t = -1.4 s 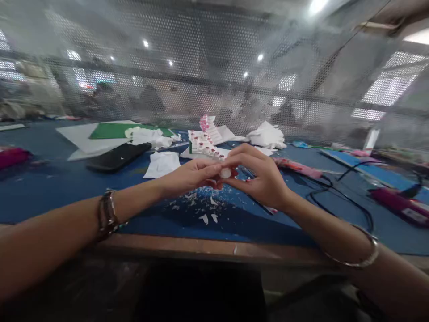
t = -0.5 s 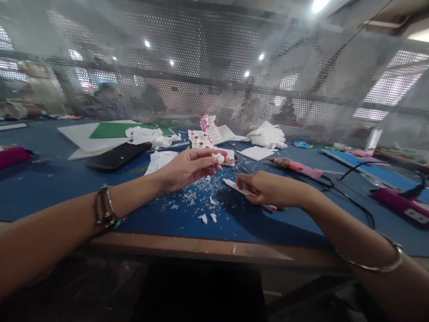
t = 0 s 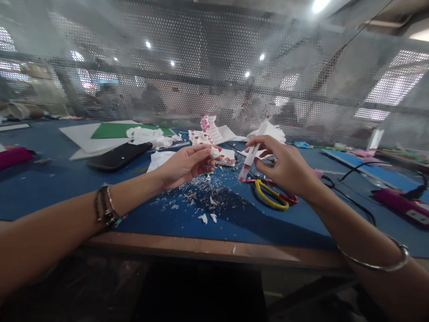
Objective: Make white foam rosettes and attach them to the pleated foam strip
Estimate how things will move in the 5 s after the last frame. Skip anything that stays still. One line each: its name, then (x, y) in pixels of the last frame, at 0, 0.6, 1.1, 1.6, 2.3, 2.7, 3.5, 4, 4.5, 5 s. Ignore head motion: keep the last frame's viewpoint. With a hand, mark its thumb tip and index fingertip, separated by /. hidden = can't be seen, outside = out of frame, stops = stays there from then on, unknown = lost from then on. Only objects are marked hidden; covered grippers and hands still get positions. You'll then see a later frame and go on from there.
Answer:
white marker pen with pink end: (249, 160) (279, 157) (268, 168) (268, 166) (271, 163) (276, 163) (270, 165) stops
right hand: (258, 160)/(247, 146) (282, 146)/(253, 150) (255, 161)/(235, 159) (258, 159)/(236, 159) (264, 155)/(243, 156) (267, 154)/(243, 153) (263, 157)/(240, 157) (265, 158)/(240, 157) (263, 161)/(239, 162) (266, 158)/(242, 162)

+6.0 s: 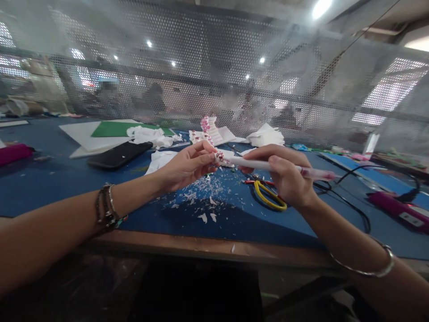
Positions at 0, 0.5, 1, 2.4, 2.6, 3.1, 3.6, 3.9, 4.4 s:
small white foam rosette: (219, 157) (219, 157) (219, 157) (211, 162) stops
white marker pen with pink end: (276, 167) (278, 168) (277, 165) (261, 173) (262, 172) (264, 172) (266, 175) stops
right hand: (268, 160)/(247, 163) (270, 160)/(247, 161) (267, 157)/(245, 159) (252, 166)/(232, 167) (253, 164)/(233, 165) (255, 164)/(233, 165) (254, 168)/(233, 170) (253, 169)/(234, 172) (255, 169)/(236, 172)

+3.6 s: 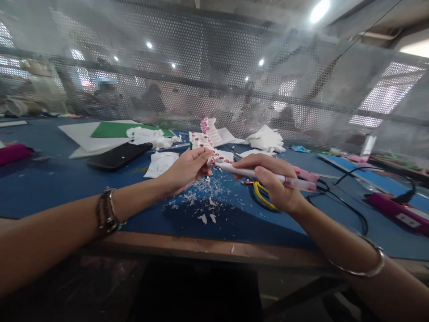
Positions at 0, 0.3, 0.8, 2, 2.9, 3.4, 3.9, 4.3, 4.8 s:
white marker pen with pink end: (265, 176) (265, 177) (267, 177) (272, 180) (268, 183) (271, 184) (276, 179) (274, 180) (269, 181)
left hand: (211, 154)/(213, 162) (212, 155)/(212, 162) (214, 154)/(214, 161) (217, 158)/(214, 167) stops
right hand: (253, 169)/(233, 171) (252, 170)/(234, 173) (255, 170)/(236, 173) (258, 172)/(237, 176) (254, 179)/(232, 181) (256, 180)/(233, 182) (264, 171)/(240, 176) (261, 174)/(238, 175) (258, 177)/(235, 176)

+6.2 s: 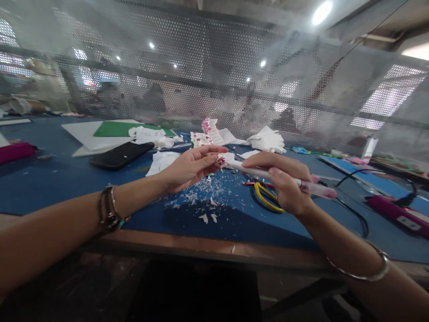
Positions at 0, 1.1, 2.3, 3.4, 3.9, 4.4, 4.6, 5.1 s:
small white foam rosette: (221, 161) (221, 164) (221, 160) (220, 155) (216, 157) (212, 160) stops
white marker pen with pink end: (277, 176) (281, 174) (276, 175) (275, 176) (262, 186) (257, 189) (258, 193) (264, 184)
left hand: (220, 158)/(226, 152) (222, 165)/(225, 158) (221, 158)/(227, 155) (222, 159)/(223, 150) (215, 151)/(219, 157) (213, 150)/(215, 162) (214, 150)/(213, 165) (214, 154)/(209, 164)
right hand: (269, 169)/(245, 171) (272, 167)/(250, 171) (265, 169)/(245, 170) (265, 169)/(245, 168) (253, 182)/(232, 178) (248, 186)/(228, 184) (246, 188)/(226, 188) (255, 181)/(234, 179)

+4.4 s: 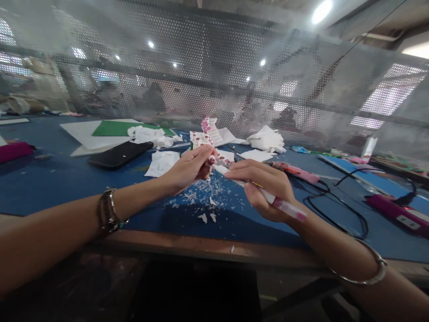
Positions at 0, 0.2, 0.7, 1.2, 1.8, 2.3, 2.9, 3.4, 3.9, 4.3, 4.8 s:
white marker pen with pink end: (257, 189) (257, 192) (264, 184) (266, 182) (268, 183) (268, 183) (272, 185) (269, 183) stops
left hand: (212, 149)/(215, 161) (213, 149)/(213, 164) (214, 153)/(208, 163) (216, 154)/(212, 166) (218, 156)/(212, 168) (218, 154)/(211, 166) (216, 152)/(210, 165) (216, 157)/(212, 166) (216, 156)/(211, 165) (215, 153)/(211, 164) (213, 152)/(213, 164)
right hand: (248, 185)/(228, 184) (245, 188)/(225, 187) (254, 180)/(233, 179) (255, 178)/(235, 179) (256, 177)/(235, 178) (258, 177)/(237, 177) (261, 178)/(240, 181) (259, 177)/(237, 177) (259, 180)/(236, 178) (257, 181)/(234, 183) (257, 182)/(235, 182)

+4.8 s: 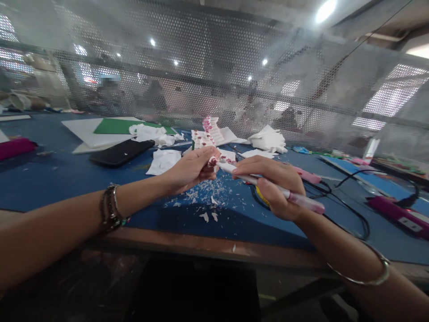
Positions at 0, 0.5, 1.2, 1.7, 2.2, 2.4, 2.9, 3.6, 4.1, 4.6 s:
small white foam rosette: (212, 162) (213, 158) (213, 162) (214, 163) (215, 165) (213, 163) (213, 164) (198, 184) (210, 144) (212, 131)
white marker pen with pink end: (269, 185) (270, 182) (262, 185) (269, 179) (273, 178) (271, 180) (263, 178) (241, 196) (240, 202) (240, 202)
left hand: (215, 151)/(215, 163) (213, 151)/(211, 161) (214, 153)/(212, 163) (216, 153)/(215, 163) (216, 152)/(214, 163) (215, 152)/(213, 161) (216, 160)/(211, 171) (199, 190)/(204, 190) (211, 147)/(214, 149) (214, 135)/(215, 139)
right hand: (259, 182)/(237, 181) (259, 179)/(239, 174) (249, 182)/(230, 182) (254, 173)/(235, 172) (261, 172)/(241, 174) (261, 173)/(240, 174) (248, 173)/(234, 172) (247, 196)/(231, 197) (238, 165)/(225, 159) (214, 135)/(209, 132)

